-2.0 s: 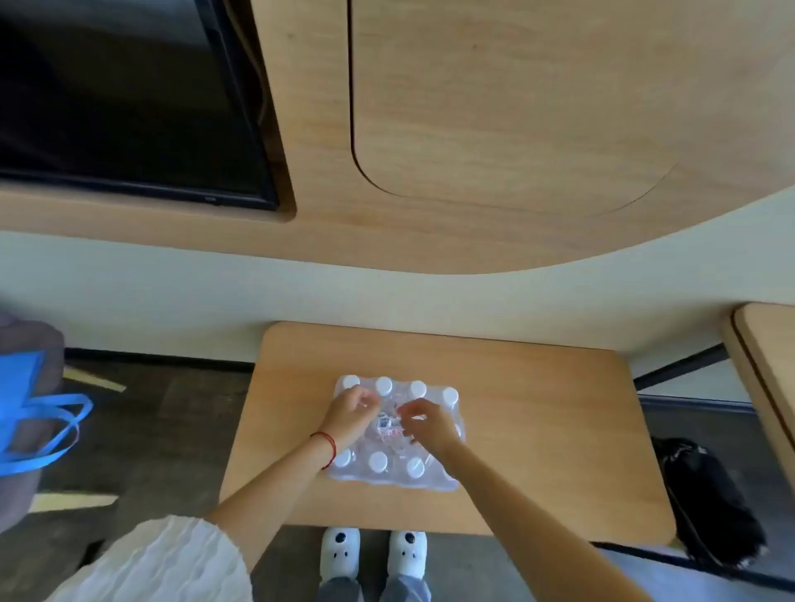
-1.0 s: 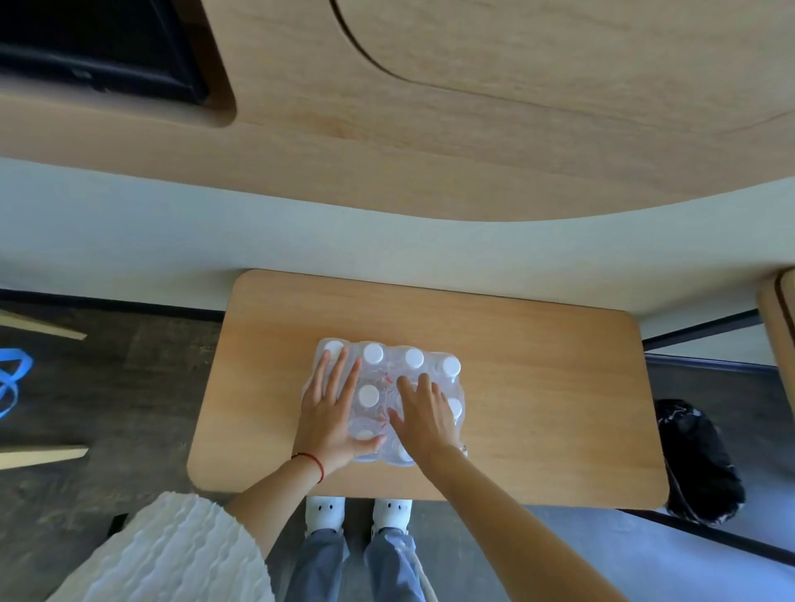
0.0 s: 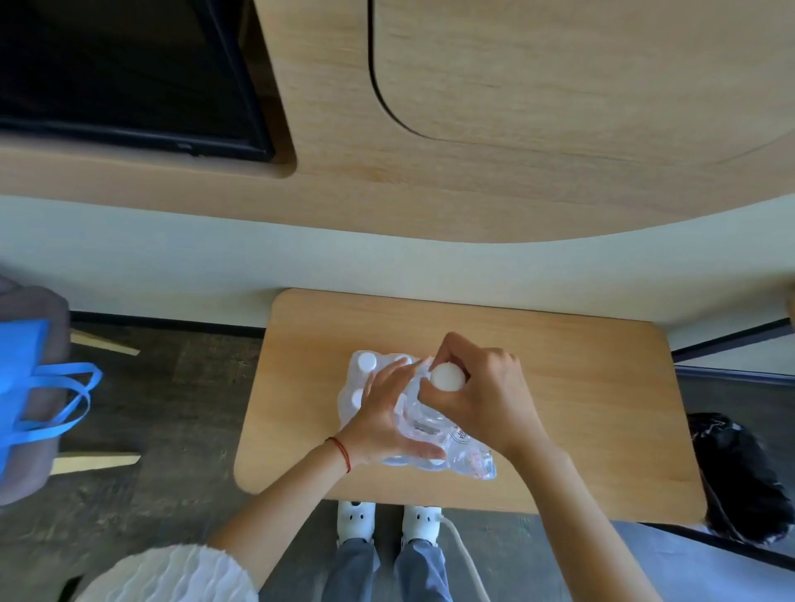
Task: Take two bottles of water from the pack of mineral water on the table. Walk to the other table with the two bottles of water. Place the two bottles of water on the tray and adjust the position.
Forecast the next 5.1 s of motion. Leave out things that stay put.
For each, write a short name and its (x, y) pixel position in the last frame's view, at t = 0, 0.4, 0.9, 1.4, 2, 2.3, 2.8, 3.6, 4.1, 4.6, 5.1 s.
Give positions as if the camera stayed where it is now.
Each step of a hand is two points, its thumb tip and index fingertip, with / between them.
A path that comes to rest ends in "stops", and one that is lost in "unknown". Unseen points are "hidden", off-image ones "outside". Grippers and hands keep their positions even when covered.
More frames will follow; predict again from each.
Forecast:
clear water bottle with white cap: (431, 410) (378, 392) (360, 396) (358, 386) (561, 448) outside outside outside outside outside outside
clear water bottle with white cap: (399, 409) (400, 410) (400, 411) (450, 398) (773, 579) outside outside outside outside outside outside
left hand: (448, 447)/(431, 359) (409, 422)/(395, 372) (390, 420)/(382, 374) (393, 408)/(382, 367) (612, 484)/(599, 424) outside outside outside outside outside outside
right hand: (426, 382)/(447, 375) (432, 358)/(424, 364) (391, 421)/(393, 393) (471, 372)/(471, 363) outside outside outside unknown

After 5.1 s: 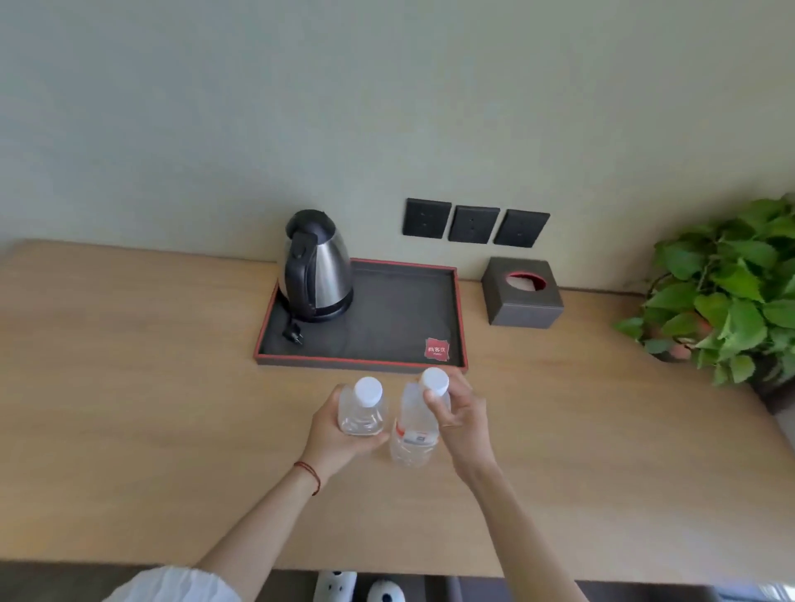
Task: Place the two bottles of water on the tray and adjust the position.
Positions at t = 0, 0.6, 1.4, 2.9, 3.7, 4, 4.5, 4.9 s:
clear water bottle with white cap: (361, 413) (367, 404) (365, 402) (366, 382) (396, 247) (399, 246) (386, 242) (383, 243)
clear water bottle with white cap: (419, 420) (425, 416) (427, 331) (425, 246) (431, 242) stops
left hand: (391, 436)/(368, 398) (395, 431)/(364, 369) (387, 366)/(370, 377) (376, 386)/(378, 361) (408, 224)/(393, 215) (413, 225)/(413, 203) (406, 206)/(387, 201) (394, 216)/(386, 207)
right hand: (421, 391)/(412, 384) (414, 409)/(423, 372) (432, 290)/(444, 282) (432, 225)/(429, 200) (436, 219)/(442, 209) stops

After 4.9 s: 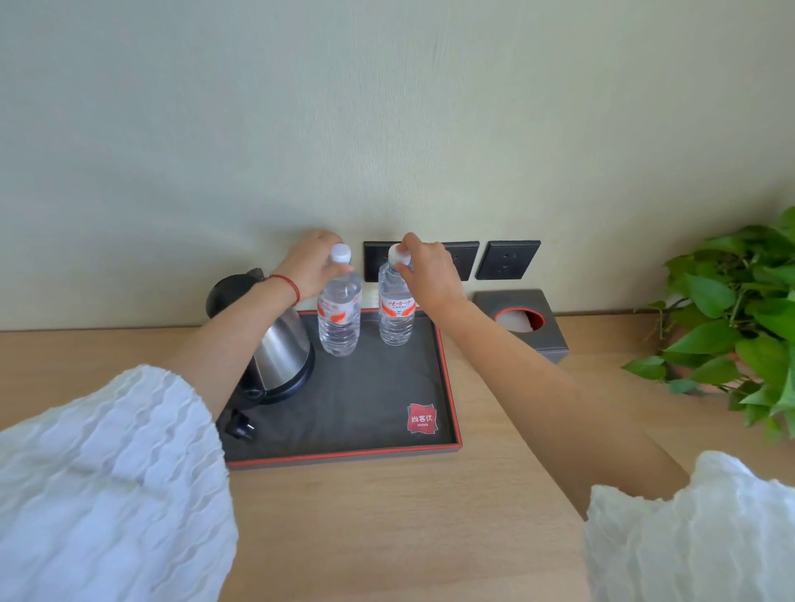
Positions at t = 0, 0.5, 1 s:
clear water bottle with white cap: (339, 303) (359, 297) (359, 297)
left hand: (349, 269)/(339, 257) (367, 256)/(342, 254) (369, 287)/(354, 252)

